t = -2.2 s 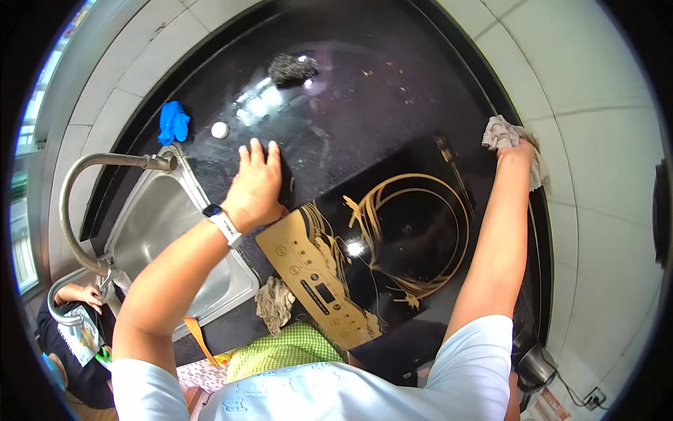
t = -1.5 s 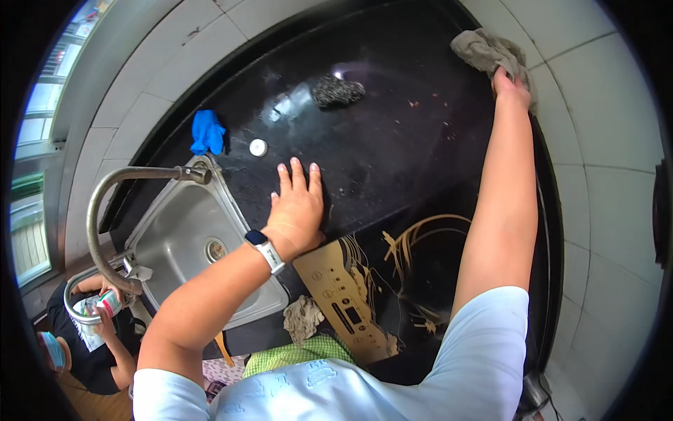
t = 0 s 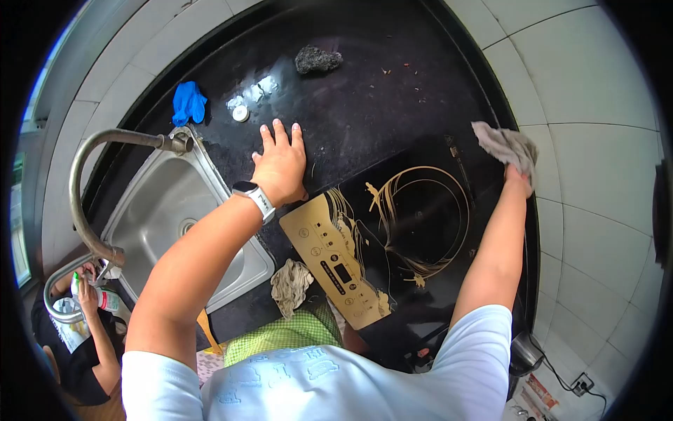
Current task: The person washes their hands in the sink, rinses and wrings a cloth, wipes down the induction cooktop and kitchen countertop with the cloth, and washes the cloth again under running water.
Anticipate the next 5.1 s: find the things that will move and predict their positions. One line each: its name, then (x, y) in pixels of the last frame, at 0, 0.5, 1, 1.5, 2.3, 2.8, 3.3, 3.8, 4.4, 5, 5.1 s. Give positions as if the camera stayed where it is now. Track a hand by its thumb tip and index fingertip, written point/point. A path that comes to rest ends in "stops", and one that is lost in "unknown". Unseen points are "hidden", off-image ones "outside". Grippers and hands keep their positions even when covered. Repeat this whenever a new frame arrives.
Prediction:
light gray cleaning cloth: (507, 146) (511, 152) (498, 161) (500, 105) (435, 4) outside (297, 13) (424, 13) outside (443, 22) (458, 45)
left hand: (301, 189)/(293, 124) (301, 172)/(289, 124) (289, 186)/(288, 141) (274, 182)/(266, 142) (262, 178)/(242, 119) (263, 176)/(243, 117) (265, 181)/(245, 119) stops
right hand: (524, 172)/(524, 162) (541, 166)/(534, 152) (535, 165)/(525, 147) (526, 94)/(523, 85) (432, 3)/(438, 4) outside (326, 8)/(328, 1) (411, 13)/(435, 1) outside (446, 30)/(444, 20) (462, 53)/(460, 43)

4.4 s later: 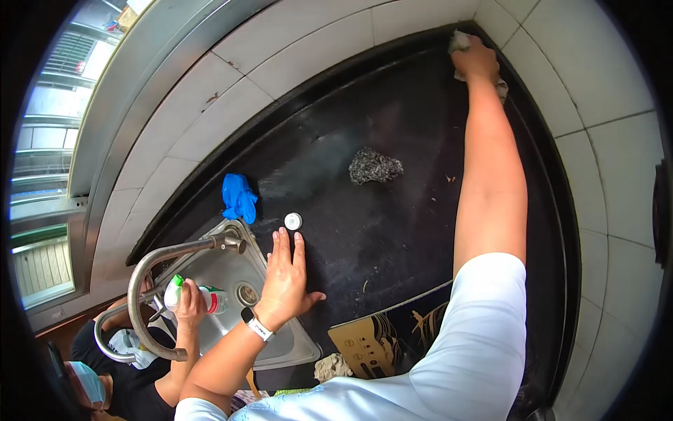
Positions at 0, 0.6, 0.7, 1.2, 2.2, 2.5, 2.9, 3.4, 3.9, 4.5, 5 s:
light gray cleaning cloth: (468, 53) (512, 101) (528, 132) (533, 136) (418, 132) (431, 187) (496, 160) (374, 221) (360, 91) (327, 208) (476, 213)
steel wool scrubber: (374, 167) (374, 167) (374, 167) (374, 167) (374, 167) (351, 181) (341, 169) (324, 234) (289, 261) (288, 247) (407, 134)
left hand: (319, 294)/(297, 233) (319, 295)/(294, 232) (319, 296)/(294, 233) (317, 297)/(291, 233) (315, 290)/(292, 237) (347, 226)/(349, 186) (349, 196)/(342, 166) (316, 250)/(313, 235) (285, 293)/(269, 260) (286, 290)/(281, 275) (384, 205)/(366, 178)
right hand: (457, 52)/(470, 38) (518, 114)/(515, 98) (534, 146)/(532, 131) (534, 158)/(537, 133) (434, 166)/(415, 141) (454, 202)/(437, 175) (508, 186)/(519, 158) (371, 245)/(355, 213) (371, 107)/(370, 73) (326, 204)/(313, 202) (482, 234)/(478, 210)

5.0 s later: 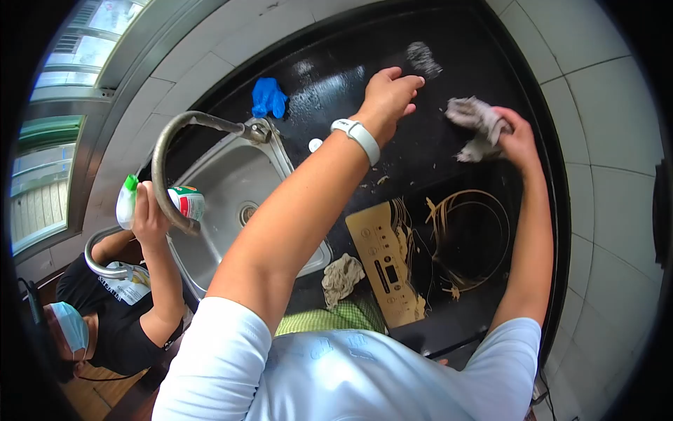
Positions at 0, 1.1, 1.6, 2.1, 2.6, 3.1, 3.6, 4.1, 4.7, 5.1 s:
light gray cleaning cloth: (476, 124) (358, 170) (358, 170) (358, 170) (349, 157) (306, 195) (334, 206) stops
crumpled beige rag: (342, 278) (342, 278) (342, 278) (342, 278) (342, 278) (342, 278) (342, 278) (342, 278) (342, 278) (355, 270)
steel wool scrubber: (423, 59) hidden (510, 51) (360, 108) (288, 175) (250, 217) stops
black and gold induction cooktop: (440, 247) (440, 247) (440, 247) (440, 247) (440, 247) (440, 247) (440, 247) (465, 260) (495, 266) (500, 261)
left hand: (414, 82)/(395, 75) (337, 239)/(336, 226) (279, 236)/(280, 226) (281, 241)/(283, 232) (261, 261)/(266, 251) (316, 320)/(317, 304) (345, 258)/(348, 240) (386, 270)/(390, 263) (424, 305)/(428, 283) (342, 296)/(343, 276)
right hand: (483, 134)/(479, 115) (355, 182)/(369, 150) (487, 57)/(495, 48) (361, 140)/(356, 126) (334, 184)/(341, 156) (316, 214)/(307, 200) (380, 338)/(382, 324) (418, 338)/(424, 319) (460, 341)/(464, 327) (371, 265)/(373, 247)

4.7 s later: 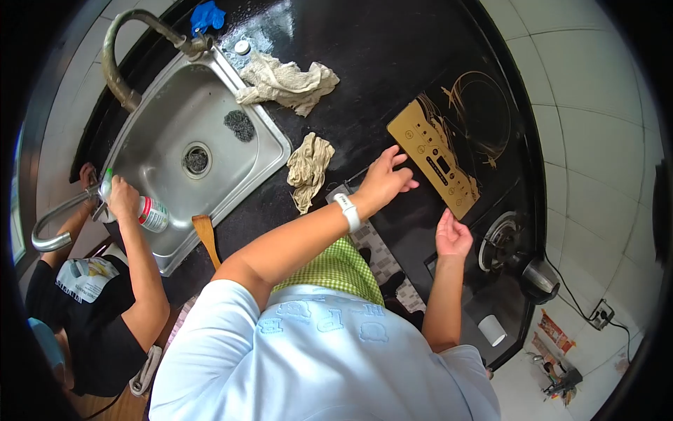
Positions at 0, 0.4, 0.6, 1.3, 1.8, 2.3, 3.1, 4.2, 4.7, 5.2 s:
light gray cleaning cloth: (286, 83) (286, 83) (261, 82) (418, 13) outside (248, 16) (429, 15) (314, 134) (335, 115) (309, 200)
crumpled beige rag: (309, 168) (320, 159) (320, 155) (278, 157) (264, 166) (269, 134) (274, 118) (254, 88) (309, 58) (309, 58)
black and gold induction cooktop: (465, 135) (452, 125) stops
blue rubber glove: (207, 17) (207, 17) (207, 17) (207, 17) (207, 17) (208, 34) (215, 30) stops
left hand: (409, 166)/(405, 147) (315, 171)/(309, 139) (310, 175)/(312, 135) (256, 147)/(265, 111) (247, 150)/(250, 117) (253, 124)/(245, 90) (262, 97)/(274, 81) (236, 82)/(247, 76) (324, 204)/(336, 204) (302, 185)/(312, 173)
right hand: (458, 221)/(457, 207) (338, 114)/(336, 88) (287, 91)/(271, 69) (410, 21)/(432, 9) outside (266, 16)/(254, 9) (438, 22)/(447, 9) (316, 141)/(312, 126) (342, 128)/(342, 109) (318, 207)/(306, 200)

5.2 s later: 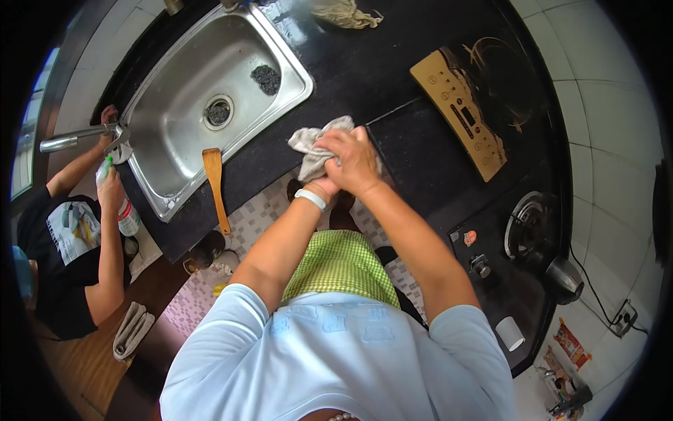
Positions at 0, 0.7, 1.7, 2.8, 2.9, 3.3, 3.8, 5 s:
light gray cleaning cloth: (324, 146) (426, 143) (413, 110) (422, 182) (483, 194) (539, 145) (474, 184) (416, 197)
left hand: (320, 143)/(332, 133) (338, 150)/(345, 151) (335, 155)/(342, 159) (345, 153)/(350, 157) (358, 158)/(360, 164) (372, 174)/(377, 182) (397, 195)/(402, 205) (359, 172)/(367, 176)
right hand: (334, 154)/(321, 142) (425, 153)/(440, 136) (418, 108)/(430, 109) (435, 196)/(444, 176) (489, 202)/(498, 185) (542, 147)/(549, 140) (470, 193)/(479, 187) (413, 208)/(418, 203)

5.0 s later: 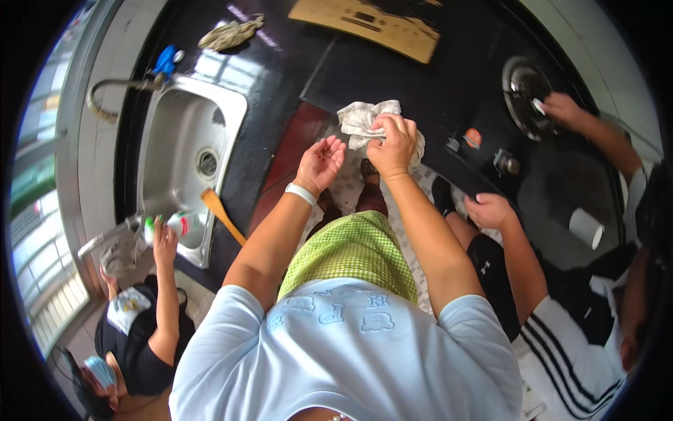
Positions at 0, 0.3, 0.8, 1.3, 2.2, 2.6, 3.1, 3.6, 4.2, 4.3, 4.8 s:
light gray cleaning cloth: (373, 124) (309, 117) (288, 116) (271, 224) (308, 186) (344, 160) (427, 176) (354, 214) (244, 150) (226, 140) (200, 140)
left hand: (322, 137)/(331, 136) (291, 153)/(298, 148) (286, 223)/(290, 219) (278, 272)/(280, 270) (335, 364)/(327, 357) (305, 348)/(304, 342) (291, 335)/(289, 336) (288, 333)/(288, 330) (291, 333)/(290, 330) (272, 329)/(271, 325) (175, 280)/(176, 271)
right hand: (380, 136)/(377, 128) (318, 121)/(310, 115) (286, 125)/(296, 112) (274, 213)/(269, 197) (312, 188)/(303, 180) (359, 164)/(342, 155) (440, 184)/(427, 168) (365, 226)/(350, 193) (245, 133)/(236, 129) (227, 116)/(220, 116) (197, 119)/(195, 120)

